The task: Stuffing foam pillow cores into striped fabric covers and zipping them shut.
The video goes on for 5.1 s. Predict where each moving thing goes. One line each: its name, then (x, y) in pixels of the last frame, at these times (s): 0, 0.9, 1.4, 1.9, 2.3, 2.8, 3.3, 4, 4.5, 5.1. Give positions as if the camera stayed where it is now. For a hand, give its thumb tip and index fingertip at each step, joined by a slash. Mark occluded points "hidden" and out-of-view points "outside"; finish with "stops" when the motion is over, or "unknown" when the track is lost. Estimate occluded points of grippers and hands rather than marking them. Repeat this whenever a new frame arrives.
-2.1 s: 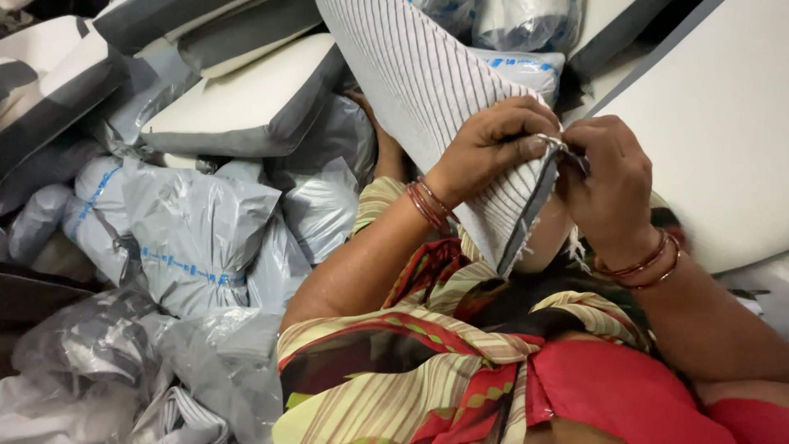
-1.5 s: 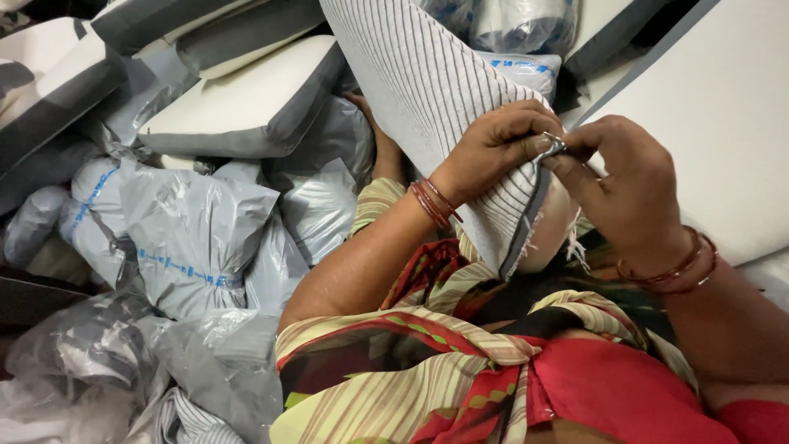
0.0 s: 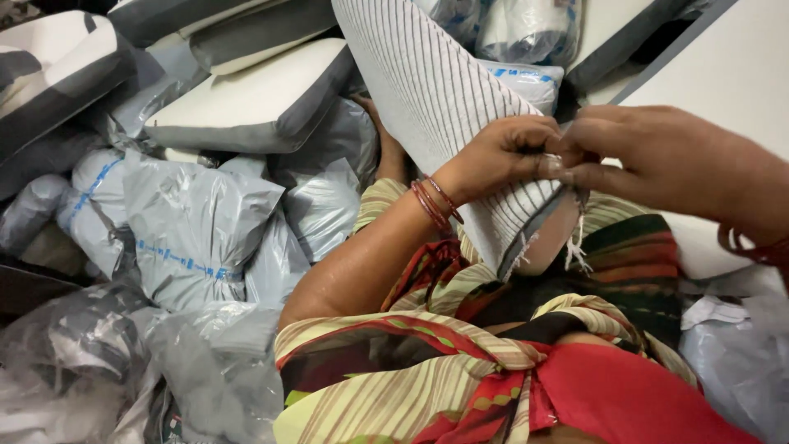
left hand: (558, 172)/(564, 161) (568, 137)/(567, 128) (565, 173)/(570, 157) (575, 168)/(575, 148) (572, 166)/(573, 149) (564, 170)/(579, 149) (563, 153)/(569, 140) (561, 154)/(569, 147) (561, 154)/(565, 147) (555, 123)/(555, 112)
right hand: (559, 182)/(567, 155) (603, 157)/(601, 147) (598, 172)/(593, 152) (611, 159)/(607, 147) (584, 182)/(596, 157) (568, 169)/(585, 158) (577, 164)/(591, 148) (584, 183)/(583, 142) (588, 159)/(579, 133) (558, 211)/(584, 137)

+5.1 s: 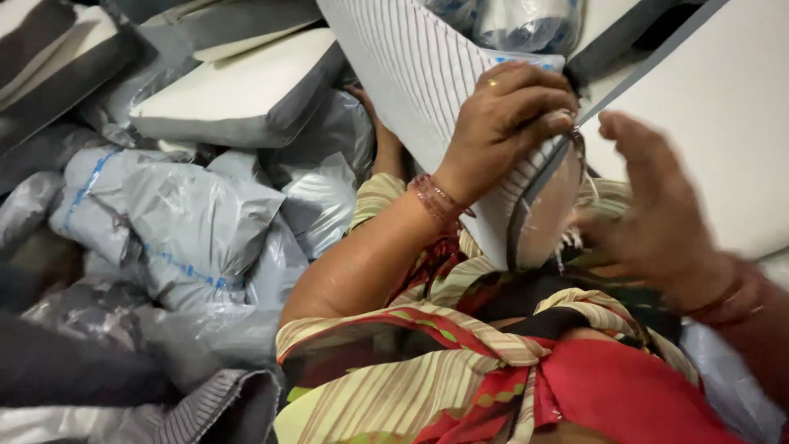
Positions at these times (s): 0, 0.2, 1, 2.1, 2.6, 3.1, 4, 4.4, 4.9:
foam pillow in striped zippered cover: (446, 96) (440, 86) (508, 162) (527, 181) (541, 184) (541, 187) (535, 177) (529, 178) (527, 182)
left hand: (565, 117)/(565, 106) (563, 103)/(567, 80) (529, 96)/(536, 88) (555, 139)/(564, 133) (576, 126)/(577, 123) (578, 130)/(580, 125) (567, 132)/(567, 122) (549, 129)/(561, 124) (533, 105)/(542, 93)
right hand: (564, 209)/(596, 133) (536, 201)/(582, 141) (568, 198)/(590, 152) (630, 160)/(616, 131) (601, 165)/(613, 133) (590, 152)/(605, 121) (618, 178)/(613, 144) (597, 156)/(600, 126) (566, 173)/(581, 117)

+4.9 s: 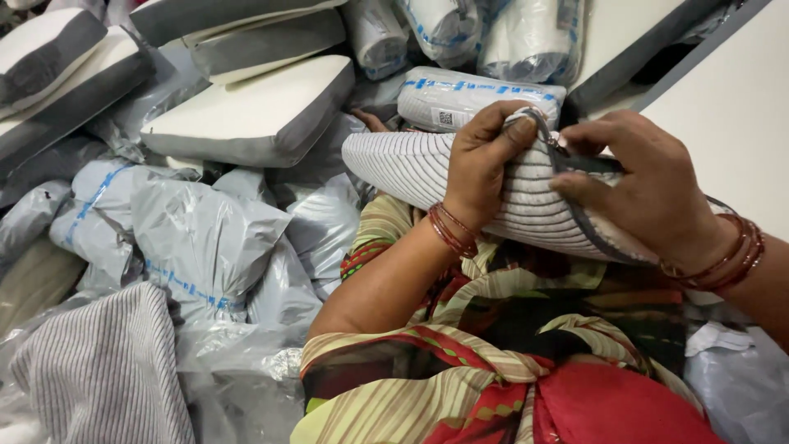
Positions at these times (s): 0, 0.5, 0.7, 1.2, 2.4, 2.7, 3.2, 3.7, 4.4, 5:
foam pillow in striped zippered cover: (523, 195) (528, 193) (522, 192) (469, 179) (473, 181) (481, 186) (490, 193) (487, 195) (501, 184) (496, 185)
left hand: (528, 125)/(536, 114) (531, 127)/(538, 112) (528, 136)/(533, 119) (442, 132)/(443, 75) (470, 108)/(471, 94) (474, 107)/(474, 100) (492, 119)/(494, 107) (489, 117)/(492, 106) (509, 108)/(509, 94) (501, 120)/(500, 105)
right hand: (560, 186)/(572, 136) (608, 146)/(589, 134) (608, 190)/(589, 163) (505, 183)/(487, 136) (494, 124)/(505, 104) (514, 135)/(505, 110) (514, 132)/(512, 95) (504, 142)/(508, 113) (546, 101)/(531, 82) (550, 163)/(551, 133)

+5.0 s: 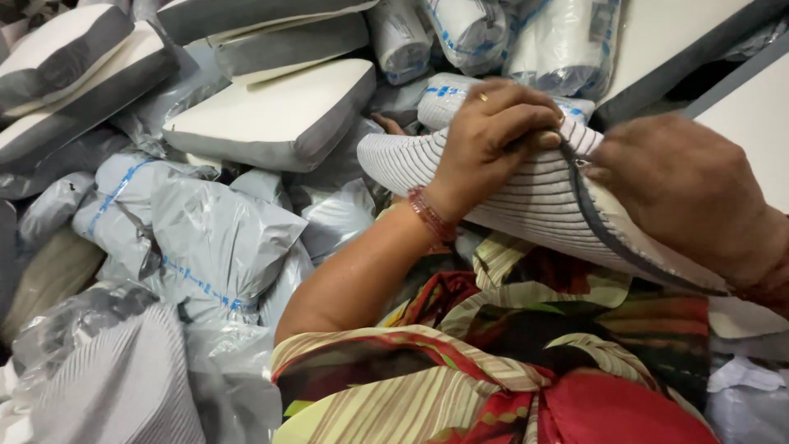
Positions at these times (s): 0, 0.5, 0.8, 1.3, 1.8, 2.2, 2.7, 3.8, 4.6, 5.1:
foam pillow in striped zippered cover: (540, 201) (516, 212) (521, 218) (518, 214) (533, 213) (528, 208) (532, 212) (555, 204) (529, 171) (563, 168)
left hand: (552, 134)/(552, 119) (520, 141)/(513, 134) (525, 171)/(548, 159) (518, 163)/(515, 155) (550, 185)/(550, 161) (543, 155)/(546, 137) (576, 168)/(568, 149) (582, 152)/(578, 132) (614, 179)/(640, 178) (572, 214)/(549, 156)
right hand: (599, 181)/(604, 151) (541, 196)/(554, 144) (534, 180)/(542, 140) (545, 199)/(555, 146) (564, 166)/(580, 148) (575, 179)/(594, 151) (583, 213)/(586, 207) (628, 165)/(618, 137) (621, 253)/(622, 204) (684, 200)/(636, 151)

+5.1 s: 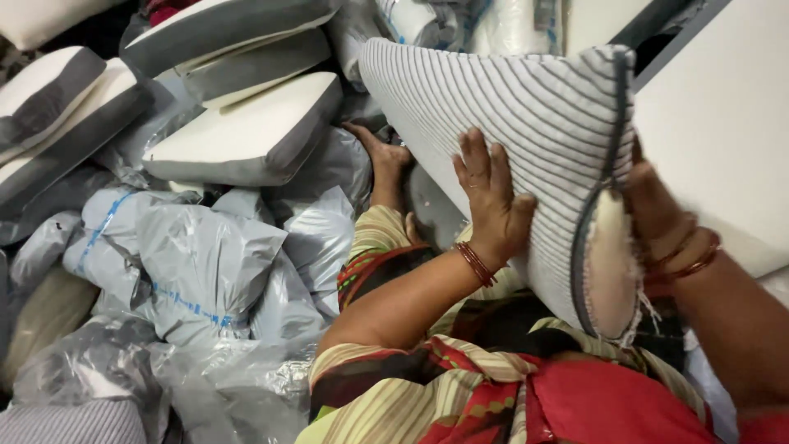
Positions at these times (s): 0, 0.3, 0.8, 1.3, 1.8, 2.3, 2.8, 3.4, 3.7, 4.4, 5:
foam pillow in striped zippered cover: (524, 154) (518, 154) (556, 121) (551, 118) (531, 114) (520, 122) (505, 135) (500, 139) (515, 132) (524, 128) (518, 135)
left hand: (537, 198)/(506, 144) (539, 186)/(530, 141) (620, 141)/(631, 105) (621, 212)/(627, 172) (655, 179)/(624, 158) (582, 193)/(567, 192) (577, 203)/(542, 198) (542, 197)/(528, 193) (560, 191)/(549, 183) (586, 198)/(575, 195) (567, 217)/(563, 205)
right hand: (644, 171)/(596, 129) (577, 210)/(570, 147) (679, 131)/(713, 81) (632, 184)/(679, 146) (656, 169)/(665, 141) (628, 170)/(619, 157) (601, 183)/(595, 182) (603, 189)/(611, 187) (594, 206)/(608, 206) (587, 203)/(591, 197) (581, 215)/(587, 210)

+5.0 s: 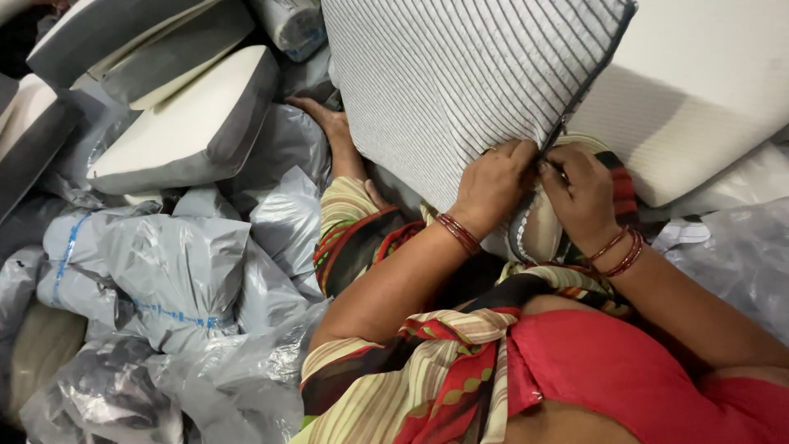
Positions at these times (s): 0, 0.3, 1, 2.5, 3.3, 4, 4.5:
foam pillow in striped zippered cover: (466, 89) (464, 89) (462, 93) (473, 89) (448, 95) (454, 94) (455, 99)
left hand: (532, 170)/(526, 157) (535, 172)/(532, 150) (548, 152)/(529, 157) (573, 158)/(545, 148) (518, 162)/(505, 156) (539, 188)/(528, 182) (536, 173)/(528, 166)
right hand: (544, 166)/(550, 159) (548, 165)/(549, 155) (570, 178)/(561, 168) (604, 127)/(596, 123) (554, 154)/(555, 148) (521, 190)/(520, 173) (542, 176)/(542, 152)

